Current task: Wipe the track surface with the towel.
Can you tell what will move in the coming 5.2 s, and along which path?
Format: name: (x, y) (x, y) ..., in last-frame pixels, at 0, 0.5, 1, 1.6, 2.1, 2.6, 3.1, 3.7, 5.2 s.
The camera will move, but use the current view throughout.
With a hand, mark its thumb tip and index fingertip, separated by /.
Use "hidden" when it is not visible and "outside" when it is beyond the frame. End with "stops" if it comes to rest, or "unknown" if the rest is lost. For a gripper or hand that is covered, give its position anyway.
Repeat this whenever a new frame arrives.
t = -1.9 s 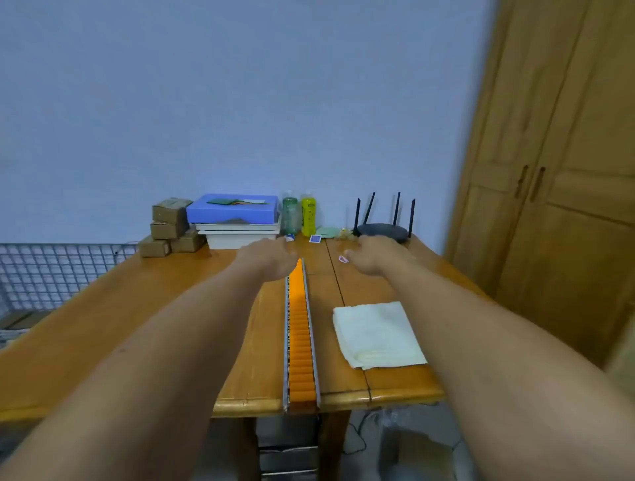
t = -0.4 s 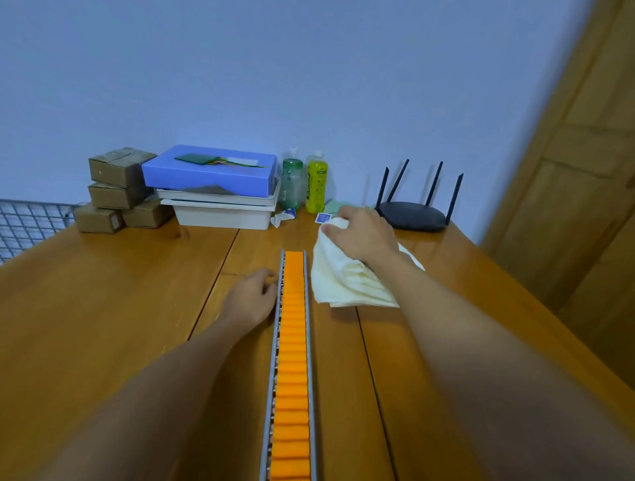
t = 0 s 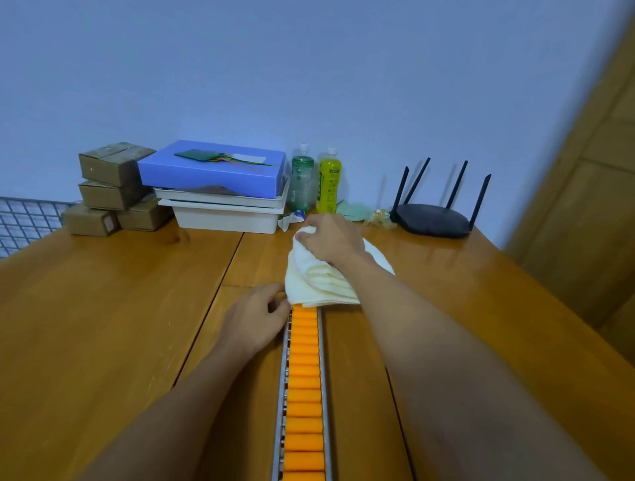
white towel: (332, 272) (337, 275) (369, 294) (338, 319) (359, 320) (377, 341) (362, 415) (364, 441) outside
left hand: (289, 296)/(290, 286) (288, 297)/(291, 287) (288, 296)/(290, 286) (290, 296)/(290, 304) (287, 298)/(289, 287) (288, 298)/(288, 286) (279, 343)/(283, 337) (289, 370)/(286, 361) outside/(273, 472)
right hand: (299, 231)/(302, 223) (299, 252)/(305, 251) (335, 255)/(344, 260) (293, 273)/(297, 267) (315, 283)/(317, 280) (326, 277)/(330, 277) (301, 316)/(300, 305) (301, 354)/(303, 346) outside/(300, 455)

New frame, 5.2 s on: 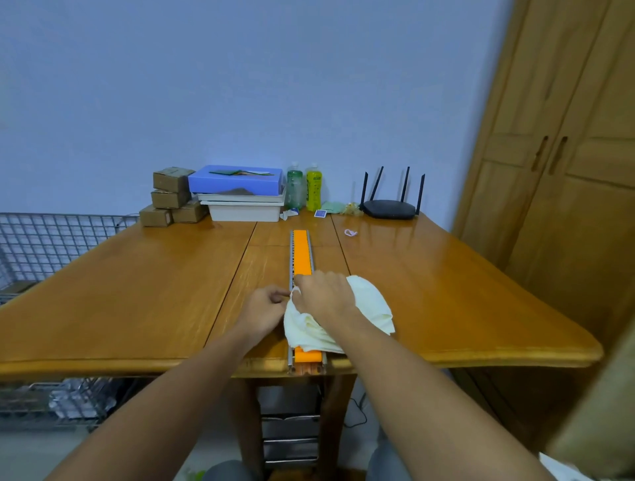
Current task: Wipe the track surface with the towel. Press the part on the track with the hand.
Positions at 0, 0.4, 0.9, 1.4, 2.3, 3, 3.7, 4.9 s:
white towel: (337, 315) (366, 318) (375, 328) (341, 370) (382, 385) (385, 284) (382, 299) (385, 296)
left hand: (290, 299)/(290, 293) (291, 299)/(291, 293) (291, 311)/(292, 303) (287, 329)/(285, 322) (288, 331)/(290, 328) (280, 288)/(285, 287) (285, 277)/(290, 281) (290, 243)/(292, 244)
right hand: (298, 285)/(302, 281) (325, 291)/(331, 296) (334, 284)/(343, 284) (294, 319)/(304, 317) (333, 330)/(346, 329) (349, 237)/(355, 228) (338, 283)/(346, 271) (295, 222)/(302, 218)

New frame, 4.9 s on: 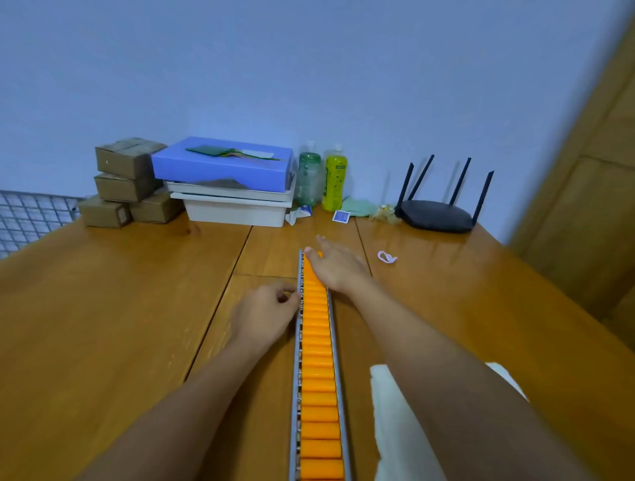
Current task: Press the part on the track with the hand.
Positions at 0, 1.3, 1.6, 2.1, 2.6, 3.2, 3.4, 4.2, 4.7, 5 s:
left hand: (298, 287)/(301, 285) (292, 298)/(301, 305) (292, 314)/(297, 307) (290, 361)/(302, 357) (286, 403)/(297, 394) outside/(297, 475) outside outside outside outside
right hand: (307, 245)/(318, 234) (300, 288)/(309, 281) (301, 304)/(310, 292) (300, 341)/(307, 316) (297, 388)/(307, 352) outside/(312, 419) outside/(315, 451) outside outside outside

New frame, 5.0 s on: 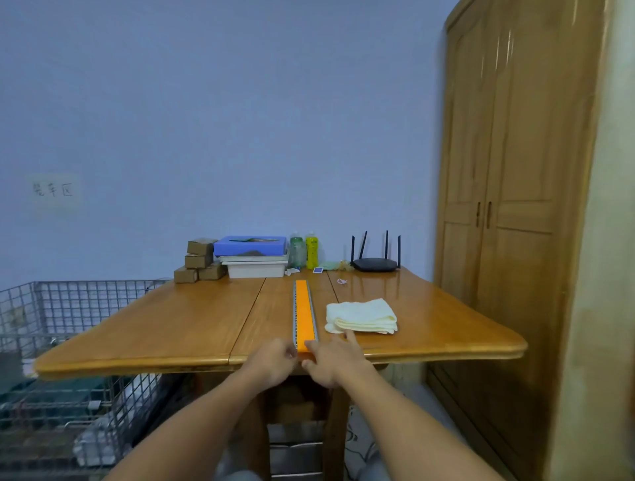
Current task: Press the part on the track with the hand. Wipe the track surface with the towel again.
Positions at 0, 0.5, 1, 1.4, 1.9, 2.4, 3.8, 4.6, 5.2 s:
white towel: (362, 316) (362, 316) (362, 316) (362, 316) (361, 317) (363, 320) (310, 286) (331, 286) (316, 293)
left hand: (296, 356)/(299, 355) (287, 356)/(288, 355) (296, 341)/(298, 339) (298, 323)/(299, 321) (299, 300)/(297, 303) (291, 302)/(290, 307) (295, 291)/(297, 289) (294, 293)/(296, 292) (294, 293)/(297, 295)
right hand: (303, 355)/(308, 343) (304, 355)/(308, 343) (320, 333)/(325, 331) (324, 313)/(331, 314) (331, 306)/(343, 302) (331, 307)/(340, 302) (292, 274)/(297, 276) (311, 274)/(318, 276) (294, 280)/(299, 281)

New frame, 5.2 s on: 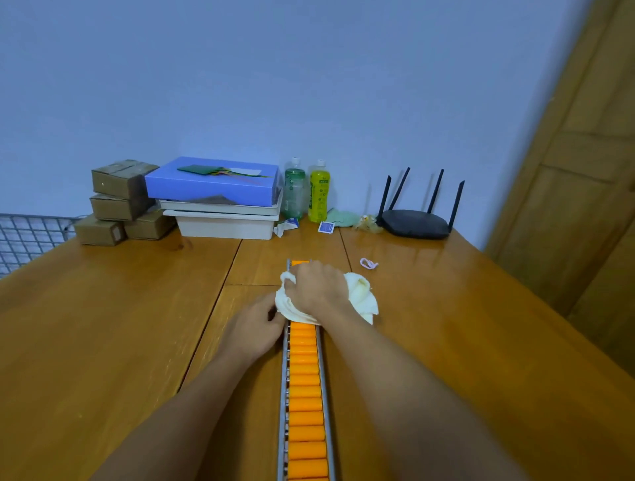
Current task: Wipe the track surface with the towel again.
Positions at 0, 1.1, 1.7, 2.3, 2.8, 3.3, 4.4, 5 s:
white towel: (327, 300) (336, 312) (353, 330) (388, 340) (349, 386) (404, 399) outside outside
left hand: (286, 306)/(292, 307) (289, 310)/(291, 313) (285, 307)/(288, 297) (282, 327)/(287, 315) (284, 358)/(296, 359) (285, 362)/(289, 343) (282, 432)/(285, 418) (283, 472)/(284, 450)
right hand: (287, 275)/(296, 272) (290, 286)/(297, 285) (305, 306)/(315, 304) (338, 305)/(351, 309) (291, 355)/(304, 346) (337, 370)/(358, 372) (303, 457)/(325, 441) outside

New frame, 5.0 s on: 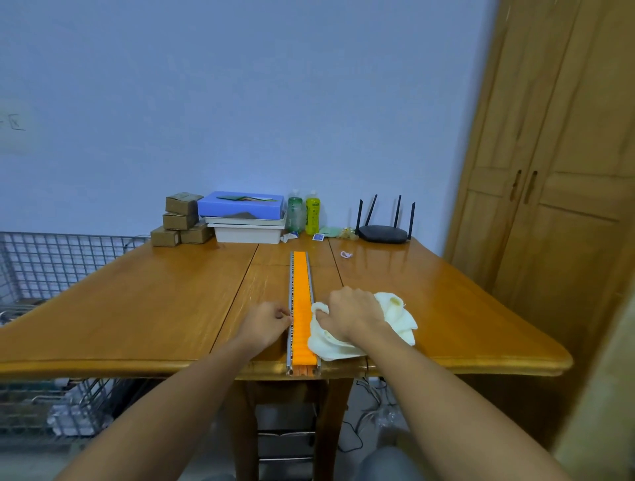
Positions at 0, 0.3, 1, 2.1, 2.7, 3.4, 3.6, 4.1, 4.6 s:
white towel: (361, 325) (337, 347) (371, 361) (358, 300) (358, 273) (336, 261) (330, 264) stops
left hand: (291, 314)/(291, 312) (281, 325)/(287, 325) (296, 328)/(290, 332) (280, 296)/(284, 290) (293, 268)/(294, 264) stops
right hand: (319, 306)/(337, 312) (291, 328)/(305, 329) (323, 335)/(345, 344) (325, 273)/(334, 277) (333, 251)/(337, 254) (317, 245)/(318, 245) (311, 249)/(311, 248) (308, 251)/(307, 249) (307, 258)/(309, 257)

